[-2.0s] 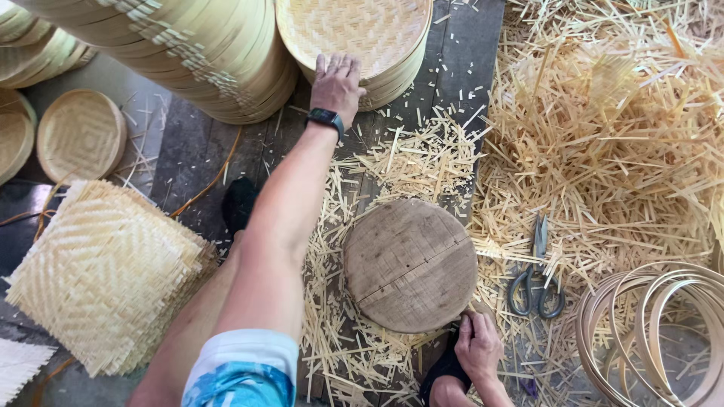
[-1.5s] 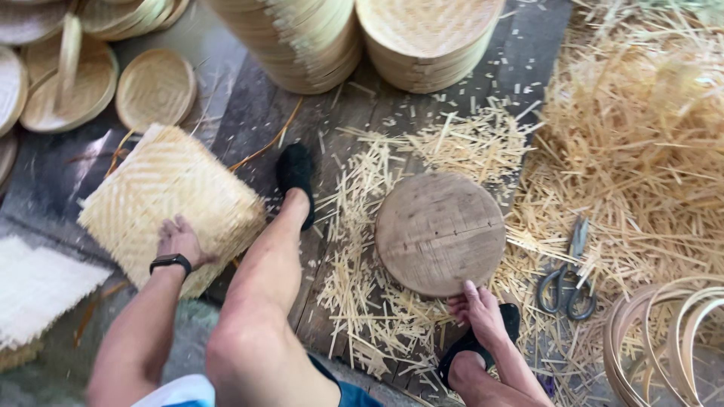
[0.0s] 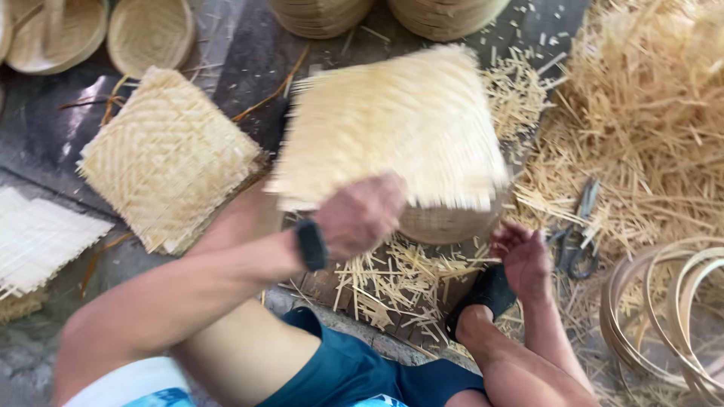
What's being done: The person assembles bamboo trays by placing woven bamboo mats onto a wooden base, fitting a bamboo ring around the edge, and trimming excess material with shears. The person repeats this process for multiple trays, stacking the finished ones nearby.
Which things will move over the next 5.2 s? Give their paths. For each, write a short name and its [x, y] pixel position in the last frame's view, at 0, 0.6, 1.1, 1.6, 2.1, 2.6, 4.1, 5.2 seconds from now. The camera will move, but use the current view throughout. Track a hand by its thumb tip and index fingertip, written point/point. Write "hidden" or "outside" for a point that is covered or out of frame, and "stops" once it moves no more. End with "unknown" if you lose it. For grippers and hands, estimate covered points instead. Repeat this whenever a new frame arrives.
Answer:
woven bamboo mat: [390, 133] [446, 188] [455, 180] [456, 188] [442, 179] [435, 190] stops
thin bamboo ring: hidden hidden hidden hidden outside outside [470, 206] [439, 193]
left hand: [393, 207]/[394, 198] [381, 184]/[371, 181] [389, 182]/[383, 182] [398, 184]/[383, 181] [396, 177]/[381, 168] [419, 163]/[400, 128] [373, 125]/[374, 146] [375, 181]/[372, 172]
right hand: [543, 234]/[507, 226] [500, 226]/[505, 219] [441, 223]/[452, 190] [445, 230]/[457, 196] [675, 278]/[719, 285] outside [559, 196]/[555, 165] [502, 213]/[509, 205]

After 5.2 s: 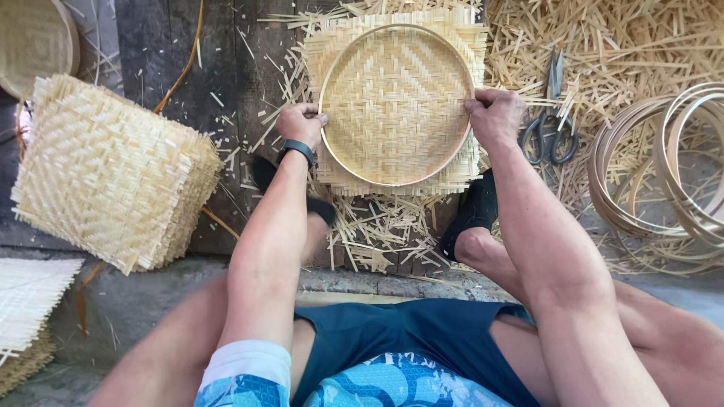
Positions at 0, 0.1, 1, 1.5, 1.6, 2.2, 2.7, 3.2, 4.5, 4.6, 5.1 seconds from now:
woven bamboo mat: [396, 104] [396, 104] [396, 104] [415, 102] [410, 102] [397, 127] [392, 124] [396, 127] [381, 134] [381, 126] [395, 129]
thin bamboo ring: [396, 105] [395, 107] [394, 109] [412, 98] [407, 96] [397, 110] [393, 107] [397, 112] [385, 132] [385, 122] [403, 122]
left hand: [324, 118]/[318, 109] [324, 118]/[317, 110] [323, 106]/[311, 99] [395, 19]/[396, 9] [389, 23]/[397, 12] [388, 30]/[386, 42] [370, 12]/[364, 14] [325, 63]/[336, 106] [301, 116]/[308, 126] [298, 106]/[308, 110] [321, 87]/[333, 96]
right hand: [469, 103]/[474, 92] [469, 103]/[475, 93] [449, 107]/[474, 66] [375, 170]/[372, 125] [376, 115]/[373, 79] [445, 24]/[448, 51] outside/[415, 8] [352, 35]/[370, 29] [465, 109]/[446, 114] [478, 99]/[456, 104] [488, 111]/[466, 123]

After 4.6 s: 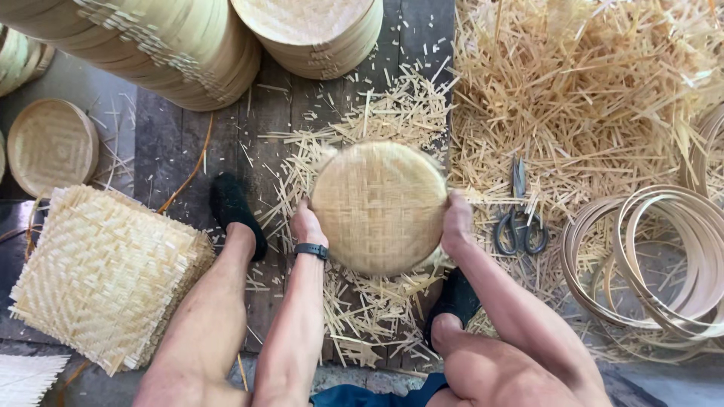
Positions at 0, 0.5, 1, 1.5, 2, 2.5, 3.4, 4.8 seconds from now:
woven bamboo mat: [378, 208] [392, 210] [402, 210] [395, 208] [398, 207] [400, 210] [393, 217] [386, 223]
thin bamboo ring: [378, 209] [392, 210] [400, 211] [395, 209] [397, 209] [400, 211] [392, 217] [386, 223]
metal shears: [519, 210] [519, 210] [522, 209] [512, 219] [477, 214] [465, 193] [455, 187] [457, 194]
left hand: [302, 197]/[312, 199] [320, 184]/[332, 188] [422, 183]/[362, 185] [433, 219]/[399, 180] [432, 232]/[412, 186] [431, 237]/[413, 188] [403, 259]/[423, 213] [401, 269]/[407, 217]
right hand: [458, 189]/[440, 192] [468, 199]/[451, 208] [512, 244]/[530, 234] [506, 236]/[522, 230] [475, 234]/[498, 216] [478, 205]/[493, 191] [467, 198]/[481, 191] [466, 204]/[480, 201]

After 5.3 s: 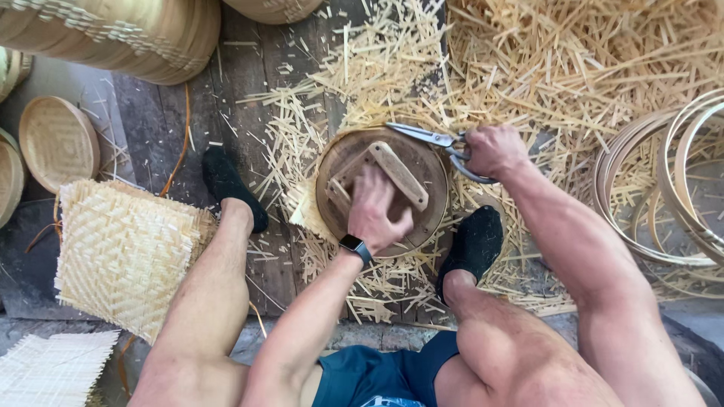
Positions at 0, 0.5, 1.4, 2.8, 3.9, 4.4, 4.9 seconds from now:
metal shears: [448, 142] [469, 154] [475, 158] [475, 162] [444, 145] [539, 132] [549, 134]
left hand: [409, 214]/[390, 174] [426, 202]/[392, 148] [423, 205]/[397, 160] [421, 230]/[402, 178] [383, 258]/[408, 209] [380, 254]/[401, 218] [413, 140]/[408, 137]
right hand: [466, 154]/[481, 155] [484, 163]/[495, 152] [487, 171]/[506, 156] [479, 178]/[505, 154] [464, 154]/[474, 143] [516, 150]/[523, 156] [446, 188]/[452, 187]

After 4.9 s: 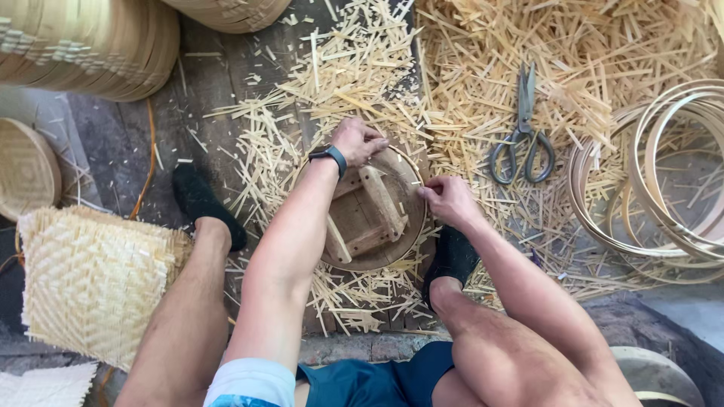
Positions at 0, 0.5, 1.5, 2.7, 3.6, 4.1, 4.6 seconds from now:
woven bamboo mat: hidden hidden hidden [256, 145] [363, 172] outside outside
thin bamboo ring: [360, 205] [357, 203] [363, 182] [258, 143] [363, 172] outside outside
round wooden base: [362, 207] [362, 207] [365, 180] [407, 183] [384, 180] [372, 179] [372, 179]
left hand: [383, 144]/[378, 141] [377, 139]/[366, 133] [345, 246]/[341, 240] [142, 157]/[169, 156] [413, 237]/[420, 210] outside outside
right hand: [419, 191]/[426, 189] [418, 192]/[424, 195] [427, 199]/[430, 197] [440, 156]/[404, 156] [476, 198]/[455, 203] stops

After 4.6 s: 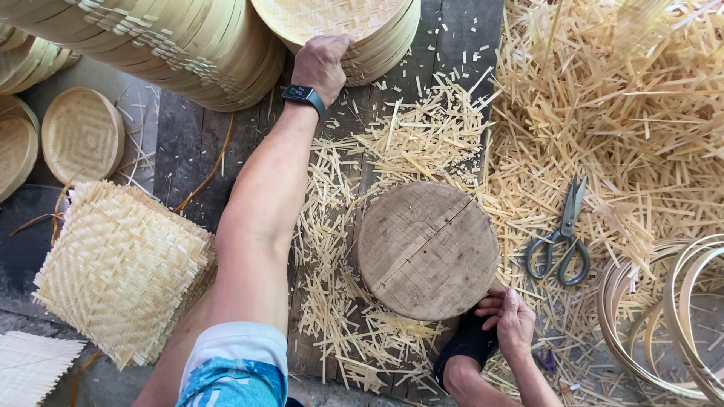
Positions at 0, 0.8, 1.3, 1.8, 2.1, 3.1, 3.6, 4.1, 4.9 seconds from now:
woven bamboo mat: [331, 9] [332, 38] [332, 38] hidden hidden hidden hidden hidden hidden
thin bamboo ring: [331, 9] [332, 38] [332, 38] hidden hidden hidden hidden hidden hidden
woven bamboo mat: [120, 271] [120, 271] [78, 289] [401, 269] [413, 243] [422, 244] [410, 233] [416, 241] [416, 241]
thin bamboo ring: hidden hidden hidden hidden hidden hidden outside outside [460, 308]
left hand: [332, 46]/[351, 39] [199, 301]/[142, 261] [103, 298]/[104, 303] [411, 354]/[403, 336] [351, 245]/[320, 232] [359, 257]/[350, 261] [343, 235]/[332, 223] [341, 212]/[300, 198] [309, 243]/[336, 259]
right hand: [512, 292]/[491, 294] [455, 294]/[435, 305] [450, 305]/[437, 310] [505, 271]/[494, 265] [475, 266]/[480, 258] [411, 288]/[416, 253] [602, 280]/[640, 274] outside [654, 319]/[630, 262]

